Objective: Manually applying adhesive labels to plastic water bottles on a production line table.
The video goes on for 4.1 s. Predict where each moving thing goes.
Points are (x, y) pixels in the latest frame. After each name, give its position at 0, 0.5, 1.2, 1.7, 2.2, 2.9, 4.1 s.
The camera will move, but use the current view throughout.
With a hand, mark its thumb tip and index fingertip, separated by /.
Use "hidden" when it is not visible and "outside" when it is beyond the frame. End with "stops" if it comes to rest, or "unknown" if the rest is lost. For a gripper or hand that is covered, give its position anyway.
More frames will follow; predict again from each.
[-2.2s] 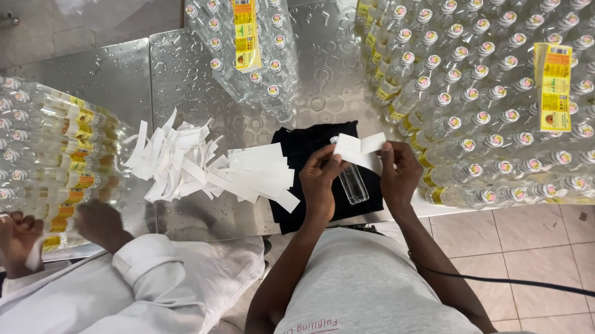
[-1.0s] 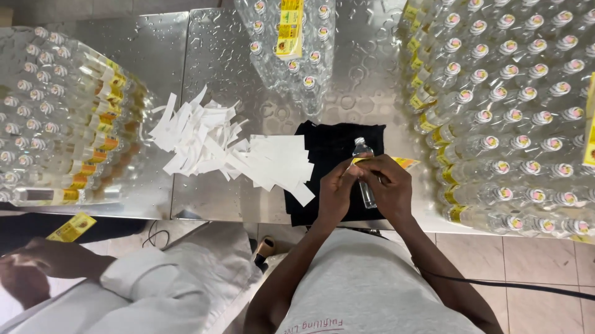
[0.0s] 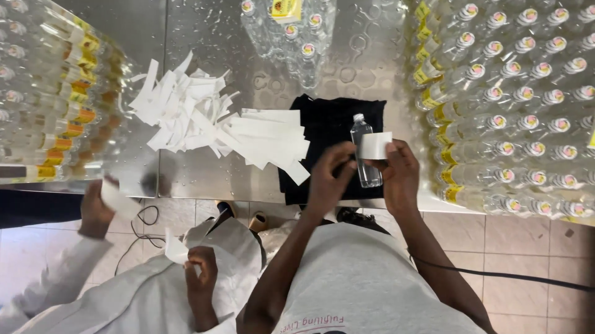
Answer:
yellow adhesive label: (375, 146) (330, 137) (356, 155) (358, 161) (357, 164) (357, 164) (362, 159)
clear plastic water bottle: (365, 154) (365, 154) (365, 154) (365, 154) (365, 154) (365, 154) (343, 136)
left hand: (358, 162)/(352, 144) (327, 151)/(305, 137) (343, 158)/(338, 158) (348, 163)/(341, 163) (345, 165)/(340, 165) (348, 165)/(339, 164) (355, 118)/(331, 108)
right hand: (392, 144)/(387, 144) (384, 165)/(391, 156) (357, 178)/(378, 159) (371, 161)/(373, 164) (371, 164)/(372, 165) (364, 164)/(372, 163) (356, 166)/(373, 131)

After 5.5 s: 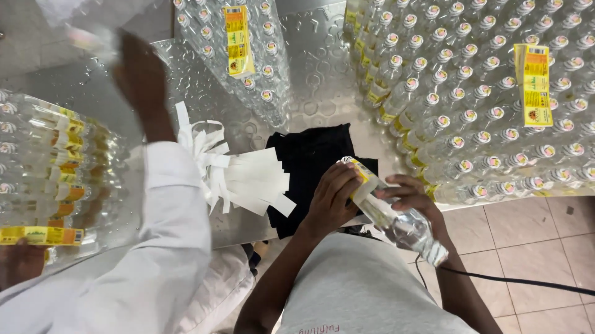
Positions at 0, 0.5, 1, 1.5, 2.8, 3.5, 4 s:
yellow adhesive label: (361, 180) (365, 188) (353, 184) (390, 123) hidden hidden hidden
clear plastic water bottle: (390, 213) (384, 218) (374, 183) (401, 107) hidden hidden hidden
clear plastic water bottle: (274, 111) (274, 111) (274, 111) (274, 111) (312, 123) (337, 175) (337, 175)
yellow adhesive label: (238, 41) (238, 41) (238, 41) (238, 41) (243, 51) (304, 138) (328, 161)
left hand: (368, 189)/(364, 177) (376, 202)/(369, 179) (364, 198)/(347, 160) (320, 190)/(298, 164) (233, 82)/(232, 71) (291, 148)/(286, 140) (325, 162)/(315, 158)
right hand: (374, 229)/(394, 208) (381, 236)/(378, 207) (375, 201)/(382, 163) (392, 126)/(419, 98) (304, 123)/(325, 98) (340, 146)/(341, 133) (329, 165)/(329, 151)

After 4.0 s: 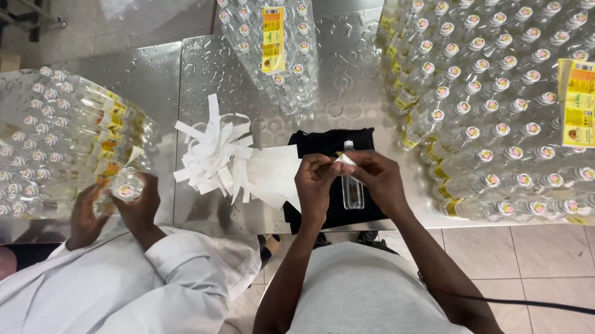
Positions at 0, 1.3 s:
yellow adhesive label: (343, 162) (355, 159)
left hand: (340, 163)/(331, 159) (345, 166)/(346, 152)
right hand: (344, 166)/(345, 153) (359, 161)/(361, 159)

